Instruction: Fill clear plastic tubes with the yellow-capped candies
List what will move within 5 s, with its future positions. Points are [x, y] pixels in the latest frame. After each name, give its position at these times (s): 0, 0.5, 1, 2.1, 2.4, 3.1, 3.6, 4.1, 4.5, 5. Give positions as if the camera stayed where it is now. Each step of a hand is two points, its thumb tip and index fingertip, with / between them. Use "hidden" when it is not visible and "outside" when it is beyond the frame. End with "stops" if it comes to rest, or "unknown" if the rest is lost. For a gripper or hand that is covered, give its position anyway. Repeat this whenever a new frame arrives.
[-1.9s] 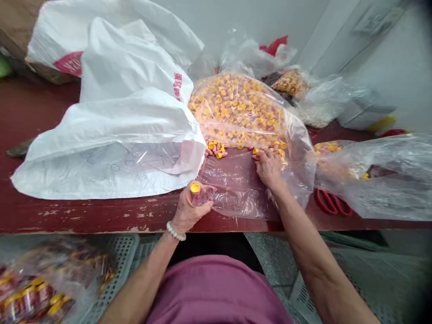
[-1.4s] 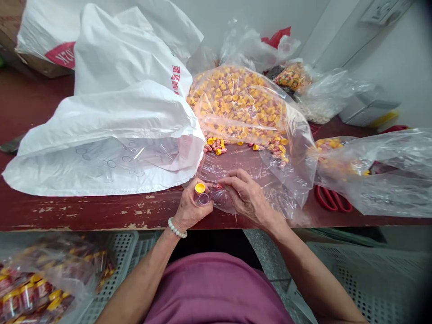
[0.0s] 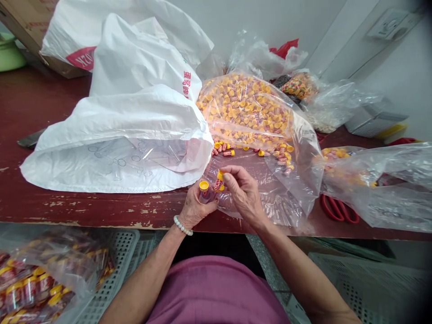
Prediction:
bunch of clear plastic tubes: [209, 187] [208, 192] [210, 191] [191, 194] [171, 213] outside hidden hidden hidden hidden
yellow-capped candy: [229, 153] [229, 153] [228, 164] hidden hidden hidden hidden hidden hidden hidden
left hand: [220, 201]/[213, 192] [219, 201]/[214, 192] [218, 201]/[213, 192] [206, 206]/[206, 194] [184, 226]/[183, 217] outside outside [114, 174]/[113, 166] [105, 192]/[110, 182] [136, 180]/[144, 168]
right hand: [226, 175]/[222, 172] [224, 183]/[215, 185] [230, 167]/[228, 159] [202, 220]/[202, 182] [174, 235]/[164, 206] [130, 265]/[107, 261] [128, 229]/[108, 228] [143, 173]/[141, 167] [166, 175]/[160, 170] [170, 180]/[163, 171]

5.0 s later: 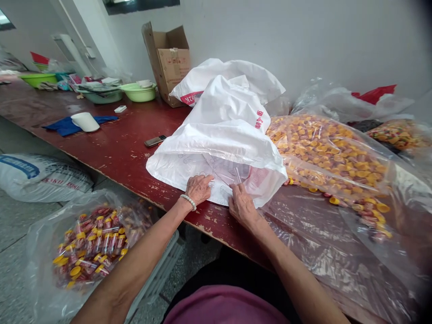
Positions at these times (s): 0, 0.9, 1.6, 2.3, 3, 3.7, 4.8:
bunch of clear plastic tubes: [208, 183] [212, 193] [189, 196] [205, 201] [216, 208] [219, 207] hidden
left hand: [207, 187]/[213, 179] [214, 201]/[215, 187] [203, 198]/[195, 190] [214, 206]/[209, 190] [230, 214]/[225, 200] [232, 214]/[226, 200] unknown
right hand: [234, 197]/[229, 187] [224, 199]/[222, 186] [206, 177]/[199, 176] [211, 199]/[204, 188] [344, 197]/[352, 189] [340, 186]/[348, 184] unknown

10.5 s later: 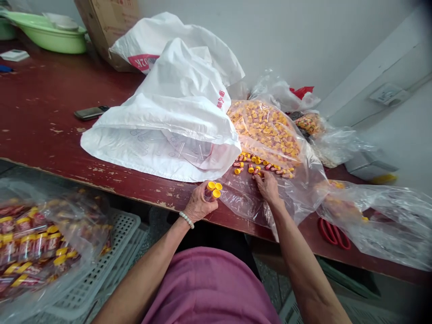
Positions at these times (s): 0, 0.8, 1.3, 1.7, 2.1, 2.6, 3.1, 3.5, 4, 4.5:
bunch of clear plastic tubes: [213, 191] [215, 194] [211, 198] [193, 194] [163, 212] outside hidden hidden hidden hidden
left hand: [215, 200]/[216, 190] [216, 202]/[221, 192] [219, 200]/[222, 193] [212, 208]/[213, 200] [183, 221]/[179, 216] outside [20, 200]/outside [172, 147]/[170, 140] [183, 155]/[184, 150] [160, 168]/[156, 164]
right hand: [256, 172]/[257, 173] [224, 200]/[217, 198] [201, 172]/[200, 161] [198, 221]/[195, 185] [164, 231]/[156, 206] [166, 230]/[155, 214] [179, 193]/[171, 185] [205, 153]/[203, 147] [196, 160]/[193, 158] [194, 169]/[190, 164]

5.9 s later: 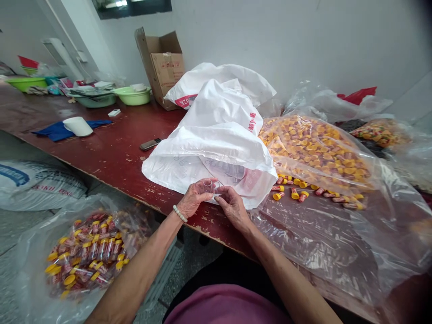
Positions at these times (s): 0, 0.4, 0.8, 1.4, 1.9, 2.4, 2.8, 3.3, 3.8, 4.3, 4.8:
bunch of clear plastic tubes: [208, 188] [203, 191] [194, 194] [218, 198] [223, 204] [233, 216] [230, 212] [231, 209] stops
yellow-capped candy: hidden hidden hidden hidden [297, 194] [247, 207] [242, 207] [238, 206] hidden hidden hidden
yellow-capped candy: hidden hidden hidden hidden hidden hidden hidden [277, 194] [247, 215] [238, 210] hidden
left hand: [215, 194]/[217, 181] [213, 195]/[212, 187] [198, 187]/[200, 178] [226, 203]/[219, 186] [231, 209]/[232, 196] [239, 222]/[243, 210] [239, 219]/[239, 210] [237, 220]/[239, 208] stops

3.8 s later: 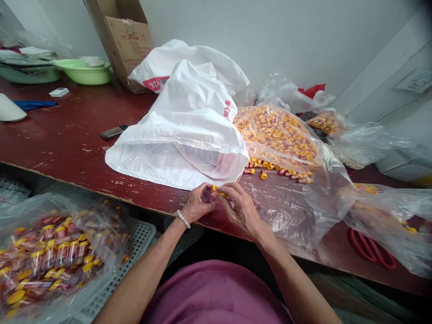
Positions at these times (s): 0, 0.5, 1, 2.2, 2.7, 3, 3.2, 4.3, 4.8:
right hand: [222, 197]/[215, 189] [228, 200]/[215, 196] [265, 175]/[263, 173] [250, 170]/[246, 169] [214, 200]/[202, 193] [206, 173]/[204, 160] [183, 179]/[186, 161] [212, 190]/[212, 186] [204, 184]/[203, 180]

